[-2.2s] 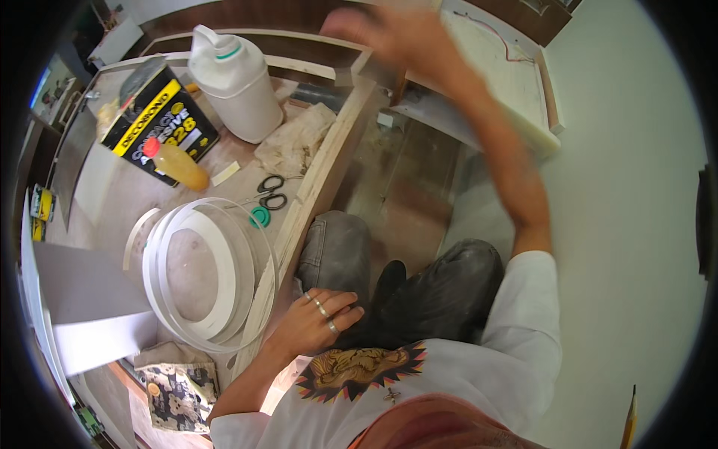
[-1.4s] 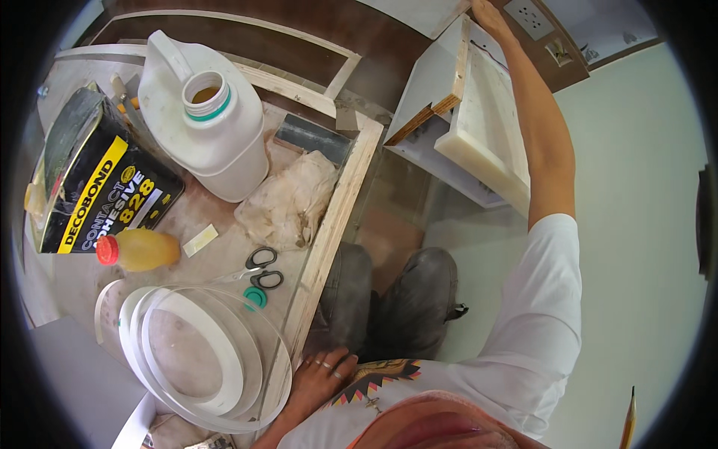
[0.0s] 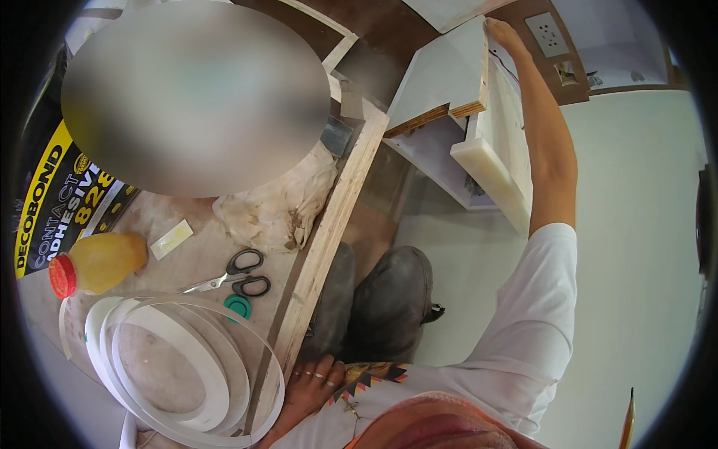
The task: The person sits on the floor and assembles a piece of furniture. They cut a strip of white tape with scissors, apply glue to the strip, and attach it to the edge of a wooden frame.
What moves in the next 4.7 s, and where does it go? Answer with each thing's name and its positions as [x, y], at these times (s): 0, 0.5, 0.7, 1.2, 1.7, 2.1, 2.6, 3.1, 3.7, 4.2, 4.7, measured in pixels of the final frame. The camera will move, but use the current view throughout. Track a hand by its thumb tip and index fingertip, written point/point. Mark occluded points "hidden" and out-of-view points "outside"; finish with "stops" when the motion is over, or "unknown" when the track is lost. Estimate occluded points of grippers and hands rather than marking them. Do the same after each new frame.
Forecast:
right hand: [484, 18]/[486, 19] [493, 15]/[481, 7] [492, 16]/[479, 4] [470, 25]/[458, 16] [480, 48]/[471, 35] [507, 33]/[487, 19] [475, 34]/[470, 31] [498, 27]/[497, 19] [477, 17]/[470, 9] [480, 19]/[478, 12] [486, 44]/[475, 26]

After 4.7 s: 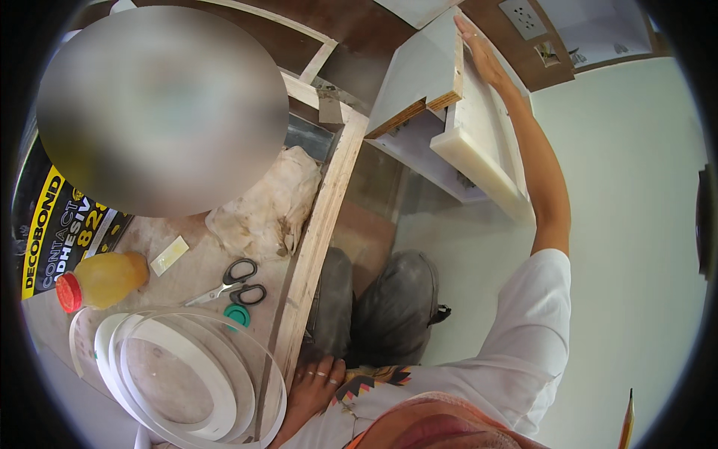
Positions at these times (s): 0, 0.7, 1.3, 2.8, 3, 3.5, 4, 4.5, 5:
roll of white edge tape: [186, 377] [186, 377] [186, 377] [186, 377] [186, 377] [197, 398] outside [200, 405] [192, 388]
left hand: [335, 382]/[340, 362] [333, 376]/[341, 364] [327, 371]/[336, 359] [328, 369]/[338, 356] [330, 365]/[339, 352] [333, 362]/[344, 350] [365, 386]/[374, 374] [293, 401]/[275, 374] [318, 393]/[295, 373]
right hand: [467, 35]/[456, 18] [458, 65]/[445, 46] [435, 84]/[426, 59] [317, 283]/[298, 281] [312, 289]/[287, 290] [288, 343]/[276, 353] [377, 382]/[367, 408] [352, 420]/[343, 416] [337, 441]/[328, 443]

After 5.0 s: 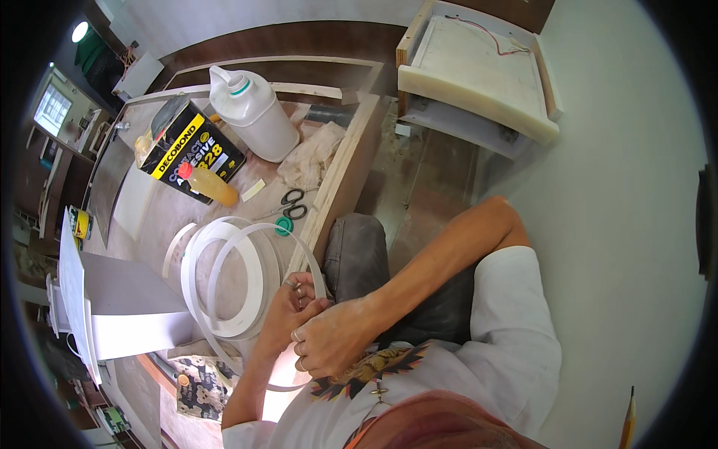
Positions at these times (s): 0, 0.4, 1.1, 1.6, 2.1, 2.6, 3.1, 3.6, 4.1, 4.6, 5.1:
roll of white edge tape: [238, 281] [229, 280] [230, 283] [234, 265] [222, 243] [217, 239] [231, 227] [223, 231] [219, 239] [222, 246] [217, 245]
left hand: [322, 297]/[312, 278] [282, 357]/[269, 331] [309, 323]/[306, 298] [361, 134]/[361, 129] [390, 67]/[402, 79] [394, 56]/[404, 70] [411, 50]/[417, 61] [402, 50]/[407, 74] [400, 57]/[399, 72] [401, 59]/[400, 70] [388, 31]/[381, 44]
right hand: [324, 363]/[314, 360] [277, 197]/[286, 220] outside outside outside [441, 3]/[443, 8] outside/[468, 4] [441, 3]/[446, 11] [434, 1]/[438, 9] [434, 6]/[438, 13] outside

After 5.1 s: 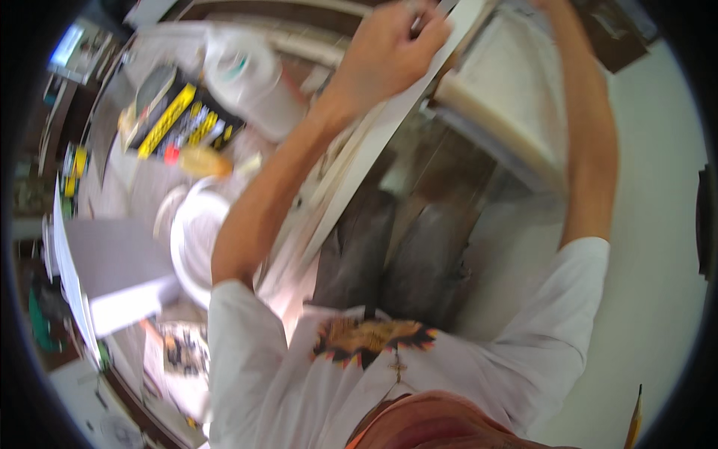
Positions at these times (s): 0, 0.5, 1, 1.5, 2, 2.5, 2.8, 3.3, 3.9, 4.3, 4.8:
black-handled scissors: [296, 203] [296, 203] [289, 174] [295, 170] [331, 151] [289, 244] [294, 248] stops
roll of white edge tape: [204, 241] [194, 320] [177, 334] [184, 308] [195, 285] [184, 289] [185, 285] [190, 278] stops
left hand: [450, 28]/[434, 38] [119, 234]/[133, 226] [190, 346]/[196, 339] [195, 323]/[205, 314] [183, 294]/[196, 288] [205, 282]/[216, 270] [212, 279]/[208, 244] [228, 277]/[221, 241] [237, 278]/[230, 240] stops
right hand: outside outside [297, 186]/[293, 170] [305, 170]/[302, 158] [342, 160]/[334, 143] [301, 262]/[300, 246] [307, 265]/[303, 251] [306, 268]/[303, 253] [304, 271]/[302, 258] [307, 270]/[304, 263] [305, 268]/[306, 262]

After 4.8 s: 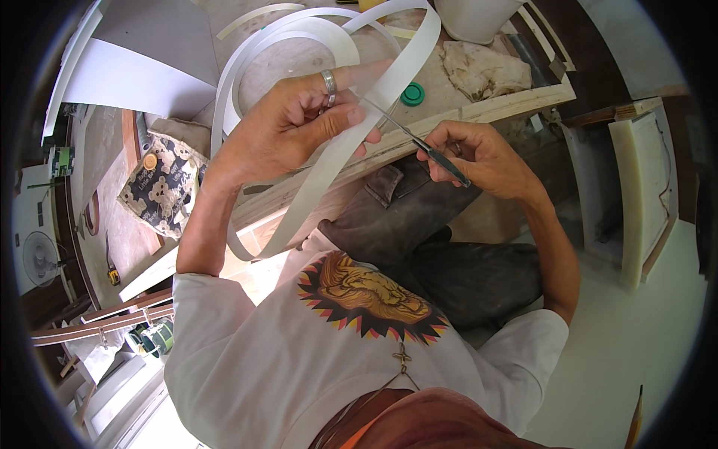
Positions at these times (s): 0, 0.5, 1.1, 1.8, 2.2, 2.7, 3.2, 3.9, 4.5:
black-handled scissors: [417, 141] [416, 143] [420, 148] [415, 148] [424, 133] [441, 127] [499, 163] [534, 76] [506, 85]
roll of white edge tape: [292, 71] [292, 72] [291, 69] [288, 67] [303, 77] [292, 84] [275, 81] stops
short white tape strip: hidden hidden hidden hidden [411, 51] [411, 51] [411, 51] [421, 51] [344, 1]
left hand: [362, 117]/[388, 73] [362, 119]/[388, 75] [358, 123]/[384, 81] [357, 124]/[384, 79] [302, 85]/[318, 52] outside [400, 106]/[409, 75] [452, 70]/[459, 58] outside
right hand: [432, 165]/[428, 161] [430, 164]/[429, 165] [432, 166]/[431, 164] [428, 164]/[428, 163] [445, 152]/[441, 140] [461, 147]/[465, 134] [518, 177]/[509, 163] [529, 95]/[527, 83] [509, 105]/[507, 90]

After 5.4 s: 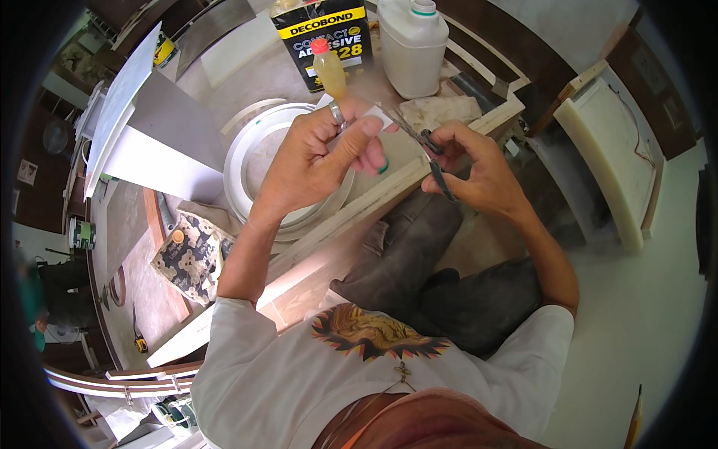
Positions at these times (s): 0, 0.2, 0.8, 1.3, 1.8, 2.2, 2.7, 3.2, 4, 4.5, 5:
black-handled scissors: [425, 147] [424, 145] [424, 147] [425, 155] [426, 151] [425, 149] [424, 153] [423, 151] [423, 153] [436, 132] [422, 124]
short white tape strip: [368, 123] [372, 127] [374, 126] [375, 125] [380, 124] [379, 124] [384, 128] [386, 131] [389, 136] [388, 128] [358, 124]
left hand: [373, 123]/[390, 134] [385, 127]/[399, 141] [385, 131]/[394, 138] [387, 128]/[399, 144] [393, 124]/[397, 146] [392, 124]/[396, 145] [396, 131]/[396, 153] [394, 138]/[400, 157] [403, 140]/[400, 163] [396, 135]/[402, 155] [357, 101]/[388, 105]
right hand: [424, 191]/[433, 150] [432, 177]/[432, 144] [430, 184]/[434, 146] [423, 190]/[433, 165] [422, 190]/[433, 171] [420, 189]/[434, 172] [419, 194]/[436, 176] [420, 194]/[436, 176] [418, 196]/[437, 179] [427, 163]/[437, 154] [429, 136]/[439, 121]

